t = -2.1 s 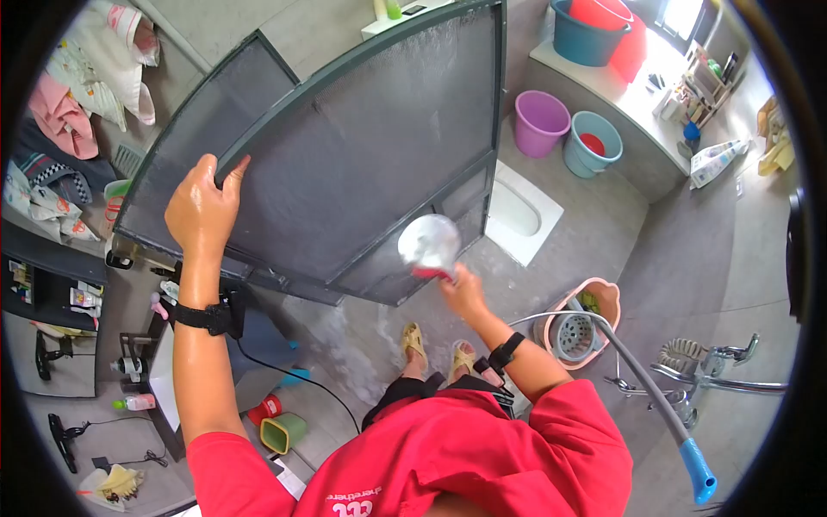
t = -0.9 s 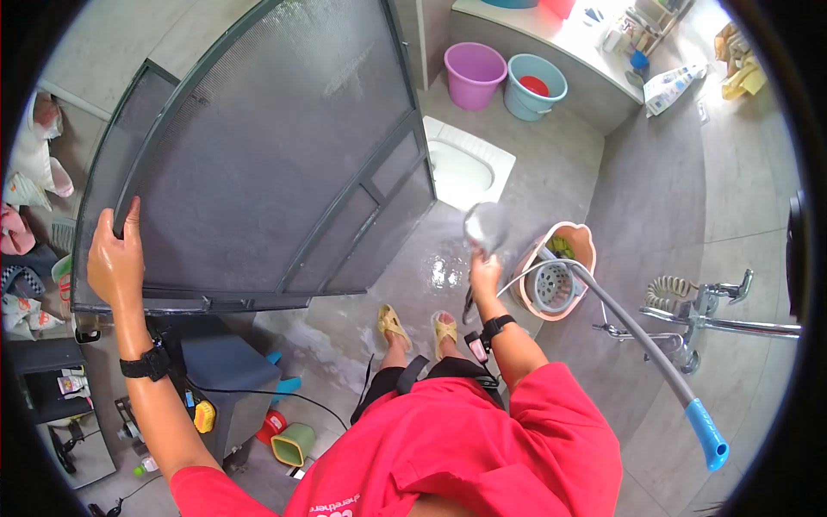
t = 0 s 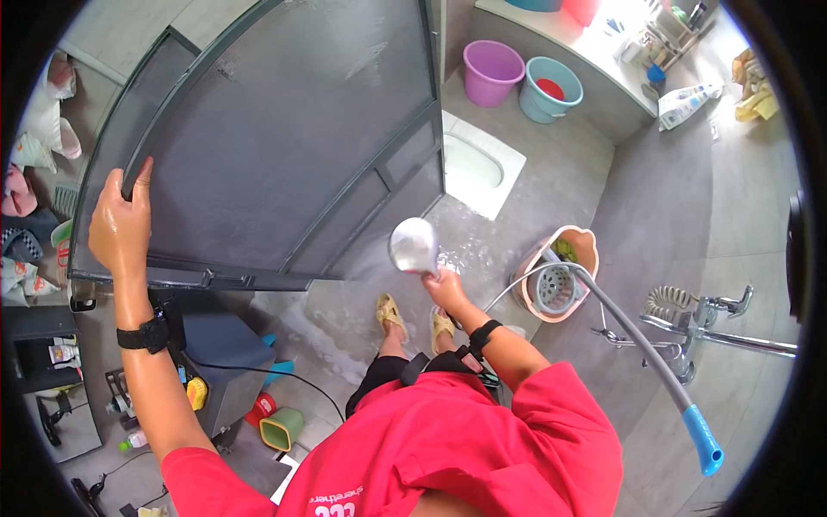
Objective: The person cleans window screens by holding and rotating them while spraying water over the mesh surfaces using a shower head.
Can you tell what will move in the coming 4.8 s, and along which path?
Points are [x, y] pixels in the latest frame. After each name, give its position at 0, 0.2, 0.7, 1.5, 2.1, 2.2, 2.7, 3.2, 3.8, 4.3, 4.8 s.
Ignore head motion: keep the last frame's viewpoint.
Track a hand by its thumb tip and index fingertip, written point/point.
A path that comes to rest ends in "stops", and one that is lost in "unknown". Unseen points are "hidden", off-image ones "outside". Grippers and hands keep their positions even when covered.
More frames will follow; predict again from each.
gray framed mesh window screen: [297, 155] [302, 154] [302, 144] [305, 139] [308, 174] [309, 183] [261, 210] [243, 222] [280, 103] [252, 151] [260, 172]
chrome handheld shower head: [415, 248] [479, 198] [532, 158] [564, 21] outside outside [82, 171] [119, 115] [234, 180] [264, 225] [331, 221]
left hand: [147, 160]/[121, 193] [148, 160]/[122, 189] [147, 162]/[122, 193] [147, 181]/[126, 201] [228, 106]/[237, 51] [231, 102]/[238, 52] [124, 260]/[122, 253] [129, 249]/[122, 248] [147, 216]/[121, 236] [142, 210]/[122, 226] [138, 205]/[121, 227]
right hand: [425, 275]/[426, 269] [468, 224]/[469, 229] [514, 190]/[518, 190] [563, 91]/[566, 64] outside outside [131, 220]/[140, 165] [159, 165]/[183, 115] [284, 232]/[287, 198] [303, 263]/[308, 237] [360, 251]/[365, 231]

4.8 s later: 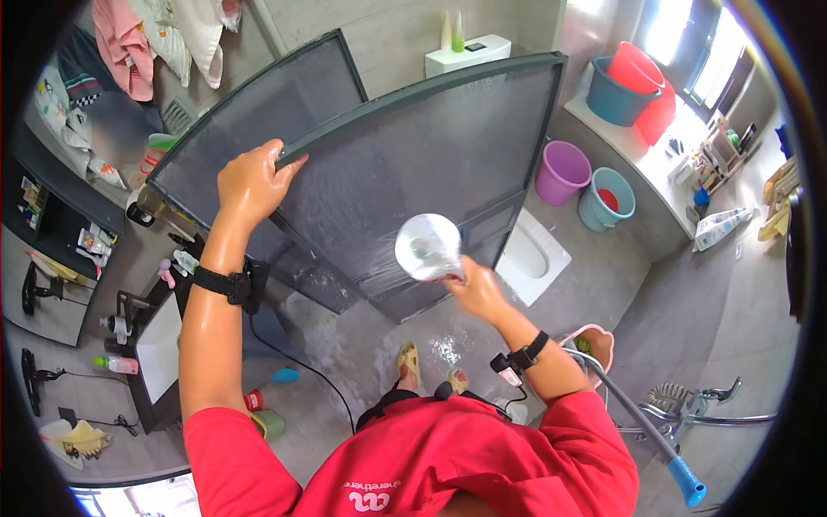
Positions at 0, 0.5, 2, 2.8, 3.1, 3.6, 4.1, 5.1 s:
gray framed mesh window screen: [413, 187] [433, 185] [405, 181] [413, 178] [447, 169] [406, 164] [449, 179] [452, 175]
chrome handheld shower head: [430, 249] [576, 198] [446, 189] [448, 219] [408, 207] [441, 202] [582, 148] [515, 214]
left hand: [300, 159]/[270, 167] [303, 154]/[271, 160] [312, 159]/[305, 135] [318, 146]/[296, 136] [322, 142]/[294, 139] [321, 145]/[294, 141] [324, 144]/[297, 143] [325, 141]/[293, 134]
right hand: [446, 280]/[453, 267] [564, 226]/[574, 230] [451, 229]/[461, 217] [457, 253]/[464, 237] [424, 249]/[432, 231] [450, 249]/[465, 231] [569, 181]/[580, 177] [519, 247]/[532, 243]

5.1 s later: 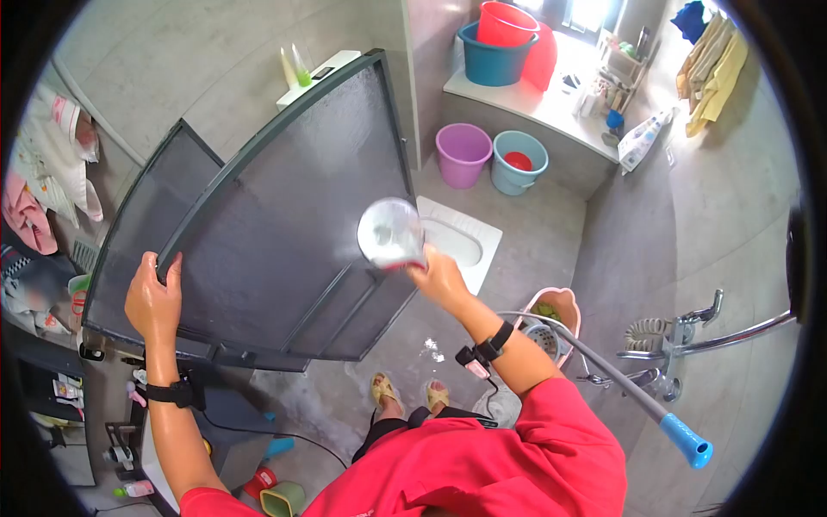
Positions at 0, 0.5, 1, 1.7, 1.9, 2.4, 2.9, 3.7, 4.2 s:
gray framed mesh window screen: [304, 233] [303, 228] [296, 237] [267, 243] [266, 245] [266, 249] [274, 244] [289, 242] [335, 220]
chrome handheld shower head: [393, 237] [418, 237] [406, 256] [468, 235] [407, 267] [358, 324] [391, 324] [481, 281] [486, 257]
left hand: [177, 257]/[154, 260] [176, 257]/[154, 262] [178, 258]/[157, 265] [170, 238]/[152, 243] [170, 236]/[153, 241] [171, 233]/[151, 236] [171, 234]/[150, 236] [167, 248]/[153, 236] [207, 180]/[219, 136]
right hand: [408, 267]/[422, 256] [432, 262]/[444, 252] [413, 290]/[427, 276] [455, 260]/[463, 264] [409, 294]/[420, 288] [376, 345]/[379, 333] [400, 347]/[405, 341] [471, 301]/[480, 307] [480, 276]/[488, 280]

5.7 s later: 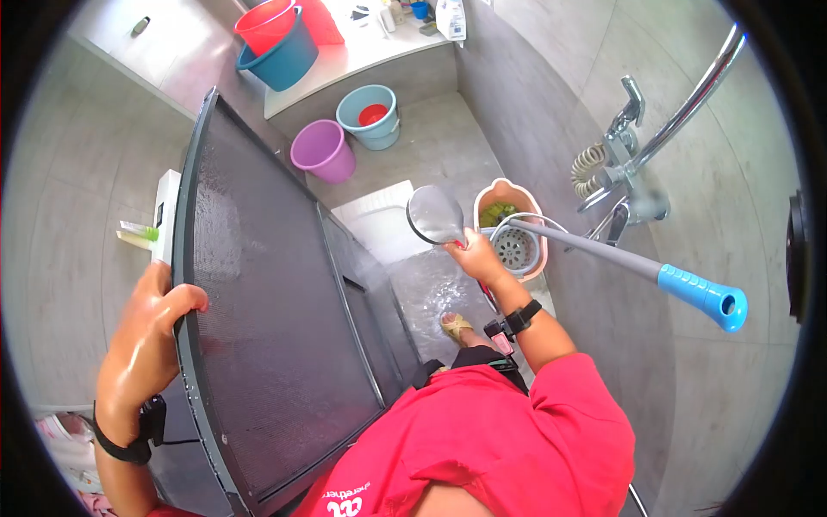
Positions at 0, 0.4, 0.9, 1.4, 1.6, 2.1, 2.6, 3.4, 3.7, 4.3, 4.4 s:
gray framed mesh window screen: [284, 297] [276, 318] [287, 267] [229, 264] [221, 289] [201, 323] [192, 355] [199, 400] [197, 409] [204, 383] [204, 380]
chrome handheld shower head: [437, 217] [439, 214] [491, 164] [427, 171] [381, 138] [244, 220] [182, 260] [207, 394] [213, 399] [275, 368] [281, 375]
left hand: [182, 338]/[194, 320] [169, 289]/[161, 286] [170, 292]/[148, 262] [149, 252]/[130, 244] [148, 264]/[133, 252] [156, 372]/[139, 351] [166, 420]/[164, 400] [170, 447]/[171, 427] [181, 445]/[170, 428] [185, 444]/[173, 429] [188, 444]/[178, 431]
right hand: [443, 243]/[453, 238] [446, 242]/[453, 235] [487, 197]/[493, 192] [428, 207]/[430, 201] [372, 182]/[380, 175] [270, 259]/[267, 226] [210, 307]/[213, 274] [252, 415]/[222, 390] [259, 416]/[240, 394] [306, 381]/[296, 363] [312, 380]/[302, 364]

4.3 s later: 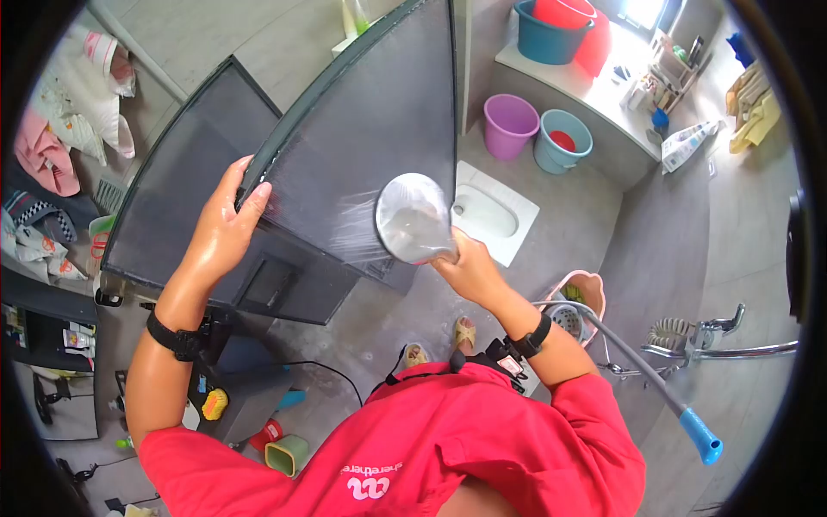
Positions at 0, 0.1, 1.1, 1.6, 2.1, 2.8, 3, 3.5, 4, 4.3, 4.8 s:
gray framed mesh window screen: [368, 162] [371, 160] [392, 152] [388, 155] [403, 138] [378, 187] [379, 149] [396, 127] [408, 126] [413, 124] [419, 125]
chrome handheld shower head: [415, 221] [407, 231] [441, 236] [503, 145] [597, 25] [338, 85] [413, 9] outside [546, 90] [540, 106] [540, 127]
left hand: [268, 184]/[262, 161] [269, 188]/[264, 168] [275, 189]/[252, 182] [274, 186]/[250, 181] [272, 186]/[247, 177] [284, 177]/[270, 162] [282, 170]/[268, 160] [281, 171]/[273, 159] [276, 166]/[271, 154] [278, 167]/[275, 157] [280, 168]/[277, 159]
right hand: [432, 257]/[436, 237] [432, 262]/[434, 242] [459, 265]/[463, 249] [503, 184]/[511, 167] [590, 62]/[599, 58] [421, 136]/[413, 91] [451, 61]/[456, 32] [549, 26]/[561, 31] [546, 119]/[555, 118] [540, 137]/[549, 135] [535, 151]/[548, 156]

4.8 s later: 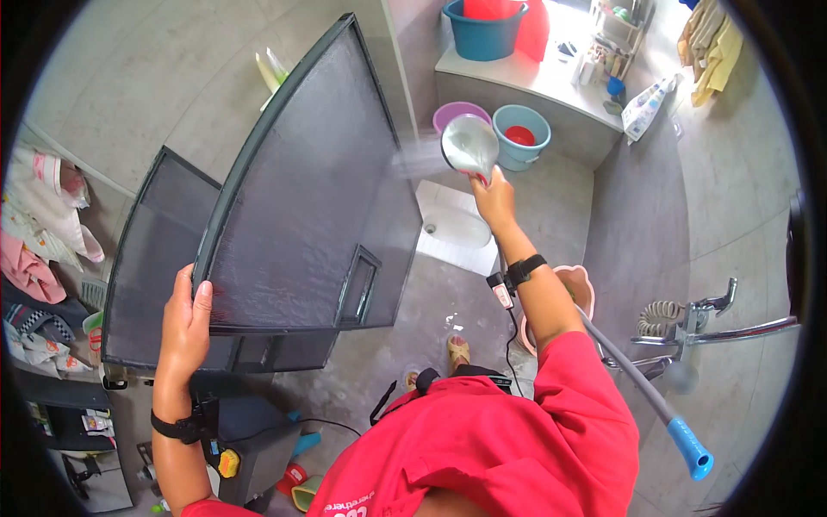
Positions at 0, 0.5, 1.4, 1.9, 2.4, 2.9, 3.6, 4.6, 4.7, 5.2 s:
gray framed mesh window screen: [320, 200] [324, 199] [313, 205] [300, 213] [297, 221] [287, 226] [294, 181] [245, 276] [244, 280] [243, 292]
chrome handheld shower head: [470, 146] [475, 165] [464, 226] [460, 241] [443, 226] [402, 234] [241, 283] [356, 361] [378, 381] [390, 394]
left hand: [203, 283]/[204, 269] [203, 280]/[204, 267] [195, 275]/[196, 263] [185, 270]/[186, 257] [190, 273]/[187, 258] [193, 271]/[192, 261] [176, 275]/[191, 262] [167, 289]/[199, 261] [168, 288]/[198, 260] [175, 293]/[206, 264]
right hand: [469, 173]/[486, 173] [471, 193]/[486, 194] [468, 250]/[479, 248] [462, 265]/[476, 264] [443, 256]/[455, 248] [410, 270]/[423, 256] [293, 323]/[296, 288] [388, 361]/[381, 348] [405, 371]/[400, 362] [414, 386]/[413, 379]

